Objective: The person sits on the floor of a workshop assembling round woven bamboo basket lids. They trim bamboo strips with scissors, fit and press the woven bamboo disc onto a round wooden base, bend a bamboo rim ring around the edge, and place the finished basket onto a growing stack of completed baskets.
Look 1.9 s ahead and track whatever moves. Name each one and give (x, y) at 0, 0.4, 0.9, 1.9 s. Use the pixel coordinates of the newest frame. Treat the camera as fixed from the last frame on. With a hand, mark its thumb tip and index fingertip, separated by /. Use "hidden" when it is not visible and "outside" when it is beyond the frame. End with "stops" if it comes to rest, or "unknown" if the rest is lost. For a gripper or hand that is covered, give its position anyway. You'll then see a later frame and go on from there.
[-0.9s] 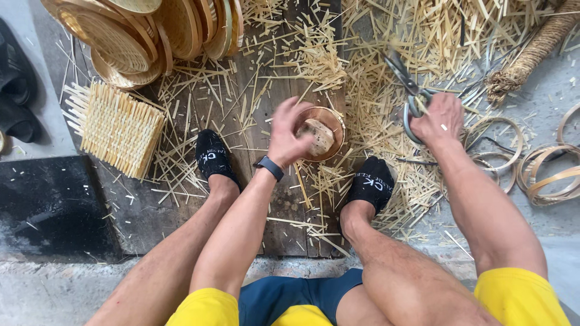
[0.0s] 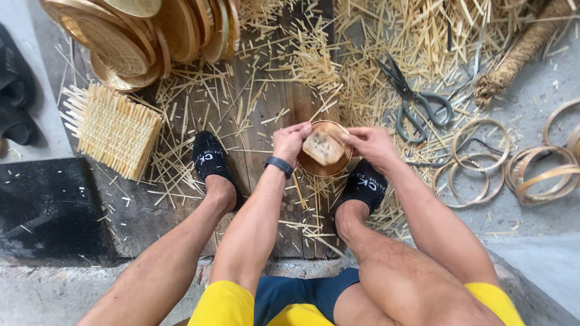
small round woven bamboo basket: (324, 149) (316, 135) (313, 128) (316, 126)
pale wooden block: (323, 148) (316, 134) (319, 134) (336, 134)
left hand: (311, 125)/(310, 121) (304, 147)/(306, 143) (294, 132)/(299, 122) (320, 116)/(321, 111)
right hand: (341, 138)/(344, 132) (334, 137)/(336, 145) (342, 125)/(347, 106) (325, 144)/(334, 141)

